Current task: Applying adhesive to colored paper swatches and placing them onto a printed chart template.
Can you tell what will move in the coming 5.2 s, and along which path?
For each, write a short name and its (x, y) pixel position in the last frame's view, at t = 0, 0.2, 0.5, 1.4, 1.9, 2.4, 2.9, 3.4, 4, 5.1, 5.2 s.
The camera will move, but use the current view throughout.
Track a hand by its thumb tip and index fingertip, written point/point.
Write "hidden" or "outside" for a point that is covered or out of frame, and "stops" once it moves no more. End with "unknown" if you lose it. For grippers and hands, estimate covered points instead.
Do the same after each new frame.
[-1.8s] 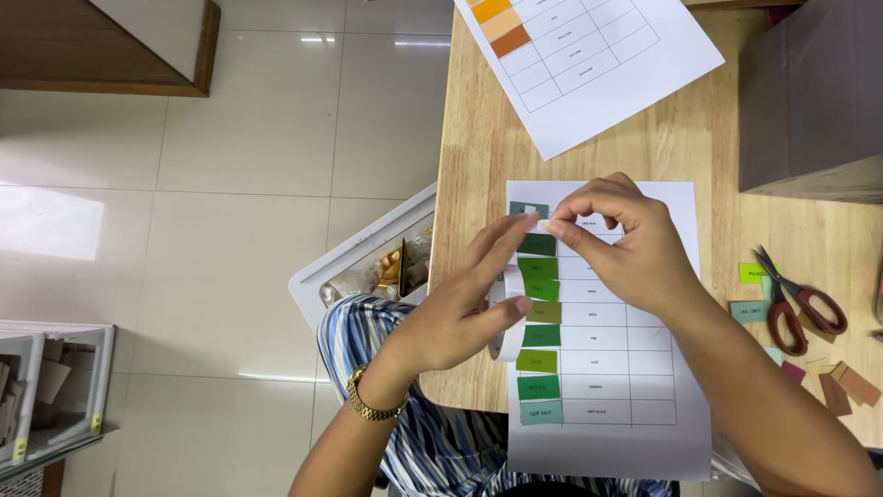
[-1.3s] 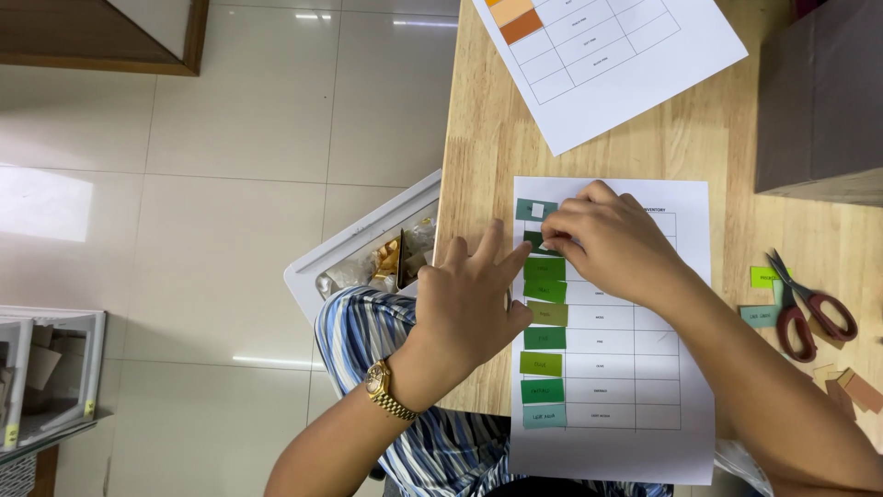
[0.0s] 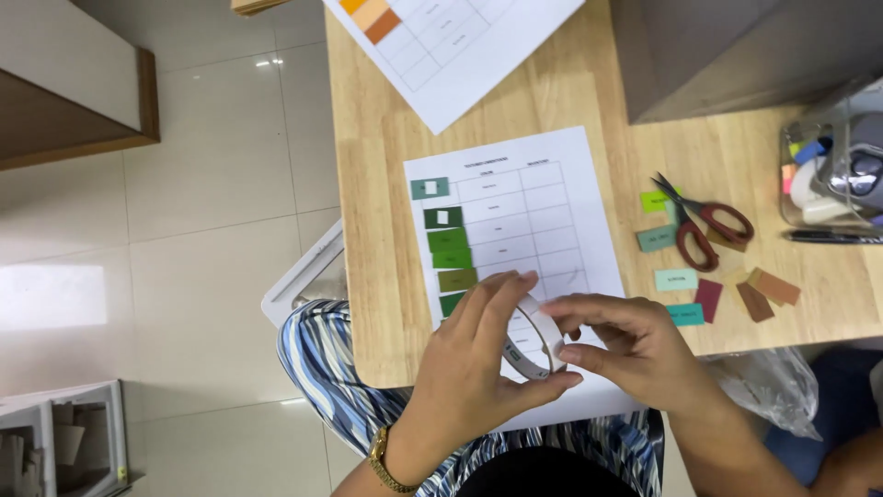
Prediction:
white tape roll: (531, 335) (564, 350) (574, 343) (642, 395) (629, 395) (620, 403) (617, 402) (614, 391) (621, 401) (570, 397) (546, 394)
red-handled scissors: (693, 217) (693, 217) (693, 217) (702, 220) (742, 246) (689, 384) (687, 370) (702, 372) (674, 374) (724, 214) (724, 214)
small white tape piece: hidden hidden hidden hidden hidden hidden hidden hidden hidden (571, 320) (544, 302)
left hand: (577, 382)/(531, 281) (597, 380)/(585, 315) (599, 362)/(630, 359) (666, 460)/(657, 351) (645, 461)/(638, 340) (641, 467)/(647, 351) (635, 459)/(638, 339) (629, 439)/(610, 320) (635, 454)/(630, 332) (590, 450)/(565, 307) (567, 437)/(533, 297)
right hand: (559, 357)/(545, 312) (591, 372)/(583, 320) (611, 376)/(615, 353) (717, 253)/(730, 218) (730, 293)/(739, 258) (709, 442)/(713, 386) (696, 402)/(726, 376) (709, 427)/(735, 371) (677, 414)/(728, 384) (581, 318)/(589, 322) (562, 322)/(569, 325)

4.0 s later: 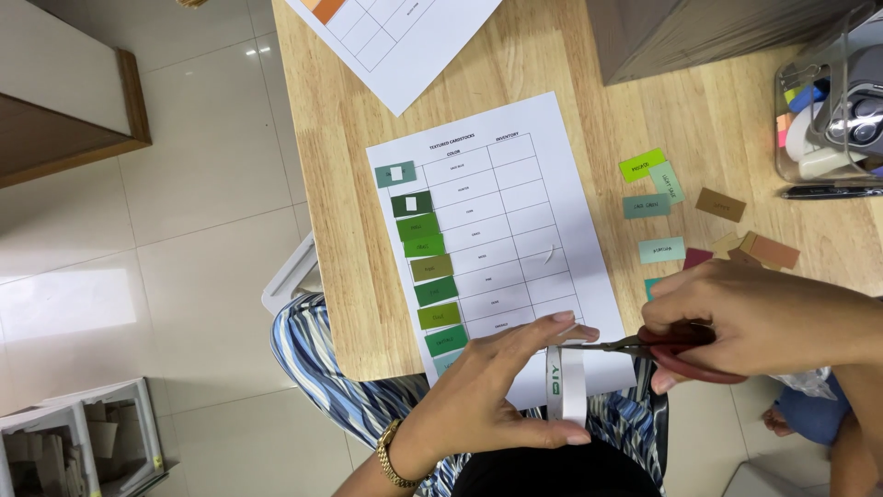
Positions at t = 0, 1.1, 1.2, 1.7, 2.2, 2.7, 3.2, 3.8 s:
white tape roll: (566, 387) (510, 387) (484, 385) (370, 318) (374, 313) (377, 342) (371, 348) (384, 347)
red-handled scissors: (646, 348) (701, 172) stops
small white tape piece: hidden (513, 304) (490, 286) (418, 229) stops
small white tape piece: hidden hidden hidden (363, 229) (364, 225) (383, 240) (427, 248) (425, 247)
left hand: (583, 441)/(573, 314) (533, 440)/(501, 293) (509, 428)/(467, 284) (347, 274)/(373, 223) (351, 270)/(375, 216) (367, 302)/(380, 235) (363, 305)/(399, 286) (380, 303)/(399, 263)
right hand: (648, 389)/(699, 356) (522, 303)/(530, 306) (503, 307)/(513, 310) (419, 227)/(422, 229) (415, 225)/(432, 210) (396, 235)/(398, 234) (435, 247)/(439, 250) (432, 247)/(451, 244)

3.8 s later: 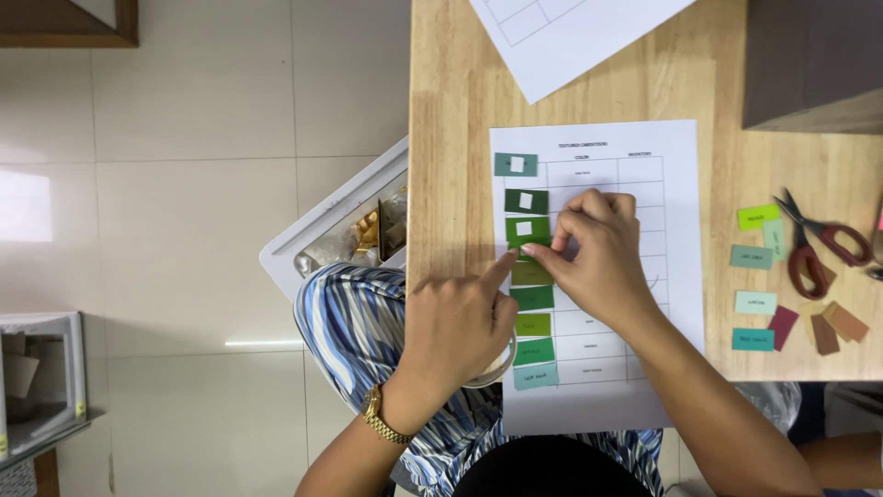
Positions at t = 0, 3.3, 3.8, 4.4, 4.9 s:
white tape roll: (488, 353) hidden hidden (638, 380) (691, 383)
small white tape piece: (526, 250) hidden hidden (547, 251) (547, 251)

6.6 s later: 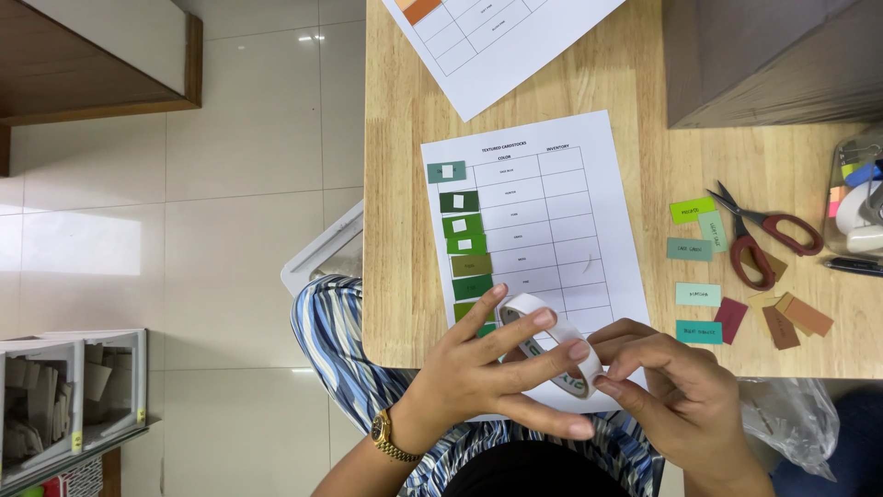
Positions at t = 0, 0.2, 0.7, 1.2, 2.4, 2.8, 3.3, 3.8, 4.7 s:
white tape roll: (548, 347) (565, 362) (605, 406) (591, 406) (581, 403) (586, 419) (590, 427) (587, 413) (566, 402)
red-handled scissors: (749, 226) (749, 226) (749, 226) (749, 226) (697, 360) (680, 393) (671, 389) (669, 377) (686, 383)
left hand: (594, 415)/(588, 425) (586, 397)/(588, 365) (632, 449)/(616, 373) (618, 472)/(597, 353) (603, 466)/(584, 352) (602, 486)/(603, 368) outside/(616, 371) (604, 478)/(606, 357) (557, 431)/(597, 361)
right hand: (601, 385)/(610, 381) (599, 385)/(603, 386) (623, 392)/(631, 401) (768, 270)/(792, 229) (706, 413)/(692, 332) (705, 449)/(663, 388) (691, 427)/(641, 383) (698, 404)/(659, 354) (709, 411)/(679, 345)

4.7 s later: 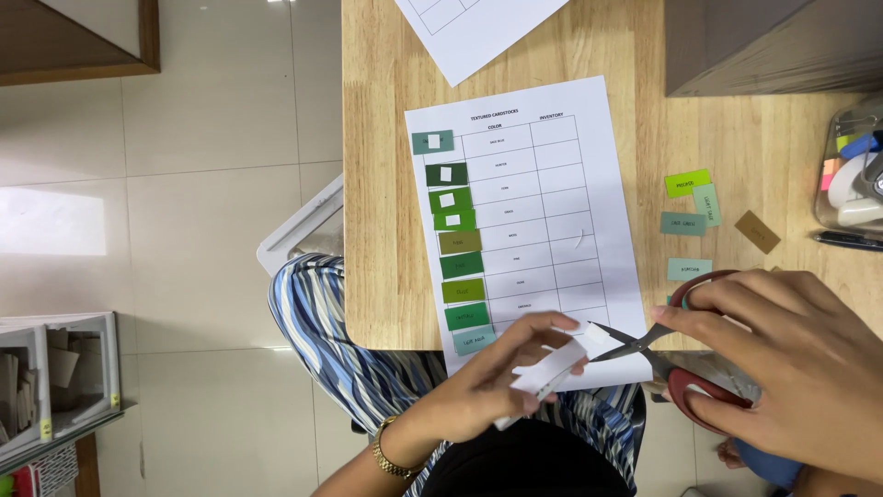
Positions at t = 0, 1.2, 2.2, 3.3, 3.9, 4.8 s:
white tape roll: (544, 376) (506, 413) (346, 375) (463, 369) (513, 377) (538, 391)
red-handled scissors: (664, 353) (645, 242) (645, 242) (645, 242) (649, 244) (641, 362)
small white tape piece: (596, 338) (560, 367) (463, 243) (456, 244) stops
left hand: (535, 404)/(576, 333) (492, 419)/(552, 384) (331, 355)/(390, 336) (494, 418)/(458, 297) (527, 417)/(515, 321) (547, 459)/(550, 336)
right hand: (685, 380)/(658, 315) (594, 341)/(586, 309) (467, 240)/(473, 244) (484, 324)/(488, 319) (640, 286)/(659, 237) (639, 414)/(666, 378)

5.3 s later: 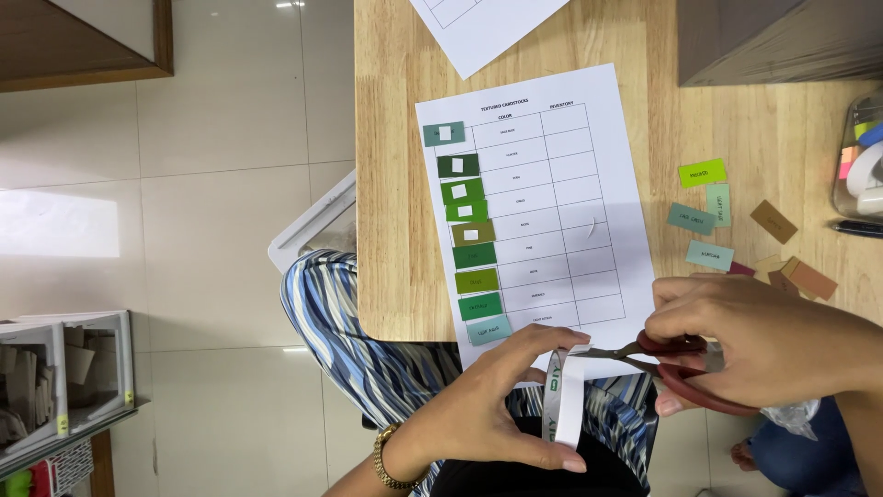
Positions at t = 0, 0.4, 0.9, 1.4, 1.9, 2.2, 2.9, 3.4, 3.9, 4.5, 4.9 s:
white tape roll: (563, 398) (560, 393) (560, 388) (558, 377) (568, 391) (554, 375) (561, 415) (548, 405) (502, 403) (430, 382) (427, 354)
red-handled scissors: (646, 362) (649, 357) (657, 344) (648, 363) (642, 361) (659, 328) (646, 373) (655, 369) (679, 213) stops
small white tape piece: hidden hidden (558, 314) (555, 325) (572, 338) (540, 316) (581, 330) (541, 306) (502, 283) (416, 272) (416, 248)
small white tape piece: hidden hidden hidden hidden hidden (608, 306) hidden hidden (536, 308) (494, 283) (471, 261)
left hand: (577, 466)/(591, 343) (575, 455)/(584, 329) (566, 446)/(557, 304) (570, 438)/(557, 310) (580, 450)/(574, 328) (566, 433)/(544, 303) (559, 460)/(586, 318) (545, 448)/(560, 304) (469, 405)/(500, 281) (405, 386)/(414, 273) (405, 328)/(420, 249)
right hand: (648, 409)/(707, 373) (655, 408)/(696, 366) (659, 401)/(691, 356) (653, 426)/(700, 371) (641, 415)/(687, 378) (660, 390)/(694, 336) (659, 446)/(678, 373) (670, 438)/(670, 376) (674, 244)/(687, 235) (496, 278)/(500, 273) (476, 257)/(481, 260)

